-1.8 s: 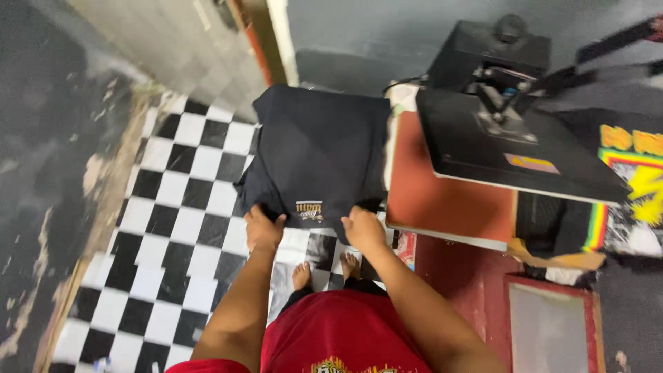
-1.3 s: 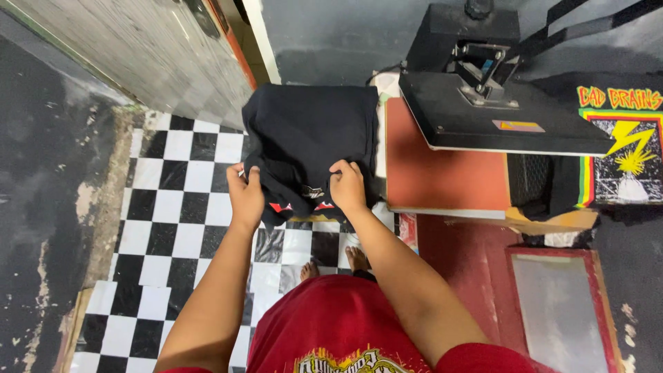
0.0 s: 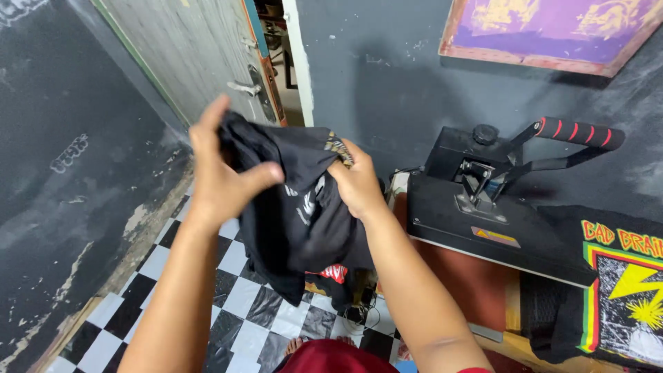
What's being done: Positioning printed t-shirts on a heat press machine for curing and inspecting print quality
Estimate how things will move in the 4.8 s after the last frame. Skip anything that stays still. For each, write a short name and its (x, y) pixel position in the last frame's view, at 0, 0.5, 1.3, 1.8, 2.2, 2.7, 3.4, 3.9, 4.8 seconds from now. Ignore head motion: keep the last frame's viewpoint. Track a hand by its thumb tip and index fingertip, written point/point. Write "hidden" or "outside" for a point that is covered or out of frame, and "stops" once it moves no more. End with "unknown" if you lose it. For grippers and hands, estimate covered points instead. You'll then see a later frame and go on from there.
black t-shirt with white skull and laurel print: (298, 202) (325, 277) (367, 363) outside (456, 371) (448, 358) (441, 348) (450, 345) (468, 357)
left hand: (286, 173)/(222, 101) (294, 274)/(298, 263) (352, 348)/(360, 351) outside/(441, 370) (453, 364)/(456, 353) (433, 355)/(427, 347) (416, 354)/(406, 337) (422, 335)/(410, 323) outside/(503, 355)
right hand: (328, 160)/(325, 139) (296, 249)/(296, 243) (394, 356)/(385, 315) (507, 368)/(495, 353) (516, 363)/(507, 340) (522, 319)/(516, 321) (532, 309)/(525, 313) (537, 316)/(529, 312) (499, 372)/(495, 332)

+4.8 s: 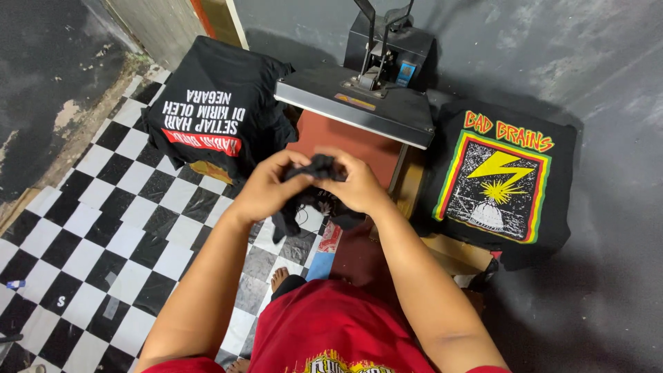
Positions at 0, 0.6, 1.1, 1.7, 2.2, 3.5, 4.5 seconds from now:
black t-shirt with white skull and laurel print: (314, 192) (302, 177) (282, 162) (258, 170) (257, 163) (279, 144) (291, 166)
left hand: (313, 184)/(312, 167) (258, 159)/(266, 156) (244, 113)/(254, 112) (218, 133)/(209, 120) (208, 107)/(206, 109) (249, 79)/(245, 73) (293, 138)/(293, 122)
right hand: (309, 181)/(316, 155) (331, 158)/(332, 146) (309, 151)/(317, 124) (315, 162)/(322, 146) (317, 157)/(320, 147) (320, 166)/(328, 158) (295, 146)/(298, 113)

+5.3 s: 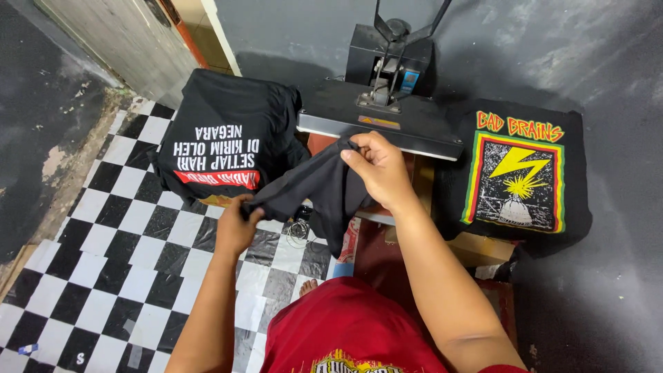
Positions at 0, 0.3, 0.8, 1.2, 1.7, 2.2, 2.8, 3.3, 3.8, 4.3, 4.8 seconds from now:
black t-shirt with white skull and laurel print: (316, 192) (325, 202) (313, 193) (322, 200) (292, 189) (300, 204) (327, 220) (327, 213) (320, 206) (328, 206) (326, 215)
left hand: (262, 212)/(252, 199) (323, 181)/(316, 167) (268, 154)/(260, 146) (319, 167)/(314, 157) (248, 138)/(242, 137) (305, 174)/(307, 170) (320, 192)/(322, 188) (298, 203)/(295, 179) (289, 186)/(282, 185) (293, 185)/(295, 181) (306, 197)/(304, 194)
right hand: (342, 155)/(345, 146) (319, 174)/(317, 164) (346, 163)/(347, 151) (330, 175)/(328, 160) (344, 185)/(345, 179) (317, 182)/(319, 179) (332, 183)/(330, 176) (355, 164)/(353, 162) (343, 172)/(342, 166) (358, 167)/(357, 152) (339, 169)/(338, 159)

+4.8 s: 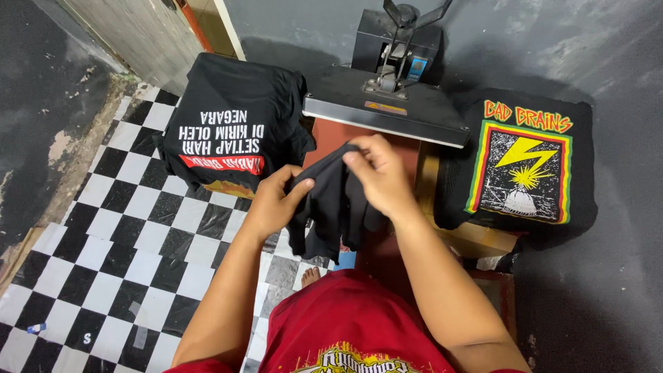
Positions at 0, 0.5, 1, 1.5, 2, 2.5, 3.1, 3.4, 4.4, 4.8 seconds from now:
black t-shirt with white skull and laurel print: (331, 202) (316, 189) (309, 194) (314, 201) (345, 224) (339, 229) (341, 198) (339, 196) (330, 232) (326, 223)
left hand: (311, 184)/(309, 181) (256, 207)/(248, 200) (275, 155)/(282, 156) (258, 163)/(252, 166) (267, 214)/(266, 200) (303, 230)/(288, 207) (302, 179)/(291, 178) (301, 182)/(292, 181) (290, 220)/(282, 218) (274, 200)/(267, 199)
right hand: (345, 156)/(344, 146) (363, 149)/(362, 138) (322, 186)/(334, 147) (377, 194)/(378, 196) (397, 222)/(398, 217) (403, 230)/(403, 226) (394, 196)/(397, 197) (392, 202)/(396, 204) (386, 240)/(391, 240) (385, 218)/(384, 216)

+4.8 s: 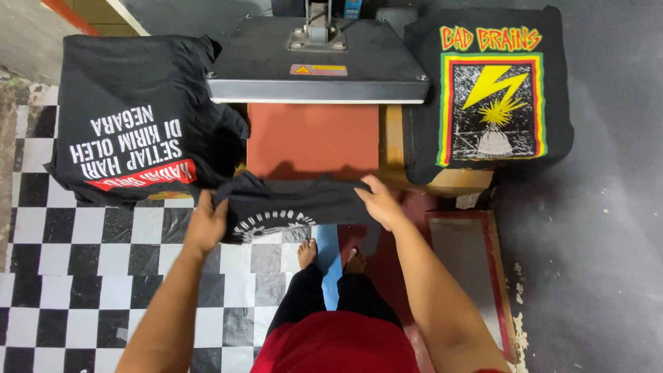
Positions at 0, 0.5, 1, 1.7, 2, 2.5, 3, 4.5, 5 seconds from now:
black t-shirt with white skull and laurel print: (292, 210) (302, 213) (310, 152) (304, 149) (313, 158) (322, 184) (319, 126) (321, 159) (320, 158)
left hand: (226, 201)/(220, 200) (232, 177)/(227, 181) (280, 188)/(263, 184) (235, 188)/(233, 189) (240, 182)/(241, 189) (240, 190)/(243, 184) (224, 115)/(208, 94) (261, 224)/(249, 226) (253, 225)/(238, 218)
right hand: (355, 189)/(354, 185) (366, 195)/(367, 184) (361, 182)/(368, 173) (363, 176)/(373, 172) (377, 173)/(376, 175) (376, 189)/(375, 178) (385, 122)/(396, 101) (374, 194)/(387, 191) (371, 192)/(388, 174)

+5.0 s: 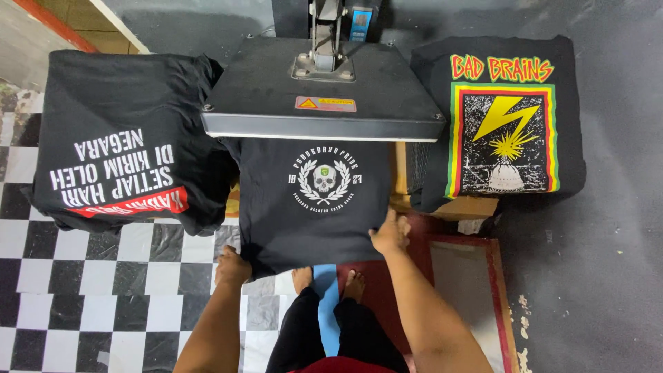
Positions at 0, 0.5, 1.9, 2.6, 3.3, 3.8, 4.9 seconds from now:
black t-shirt with white skull and laurel print: (319, 197) (312, 192) (307, 175) (308, 168) (313, 166) stops
left hand: (247, 260)/(232, 252) (261, 236)/(238, 219) (225, 198)/(219, 203) (267, 211)/(260, 190) (293, 234)/(289, 217) (300, 206)/(299, 178) outside
right hand: (371, 229)/(388, 210) (347, 228)/(362, 198) (368, 198)/(383, 199) (349, 207)/(354, 183) (354, 227)/(355, 205) (349, 198)/(348, 169) outside

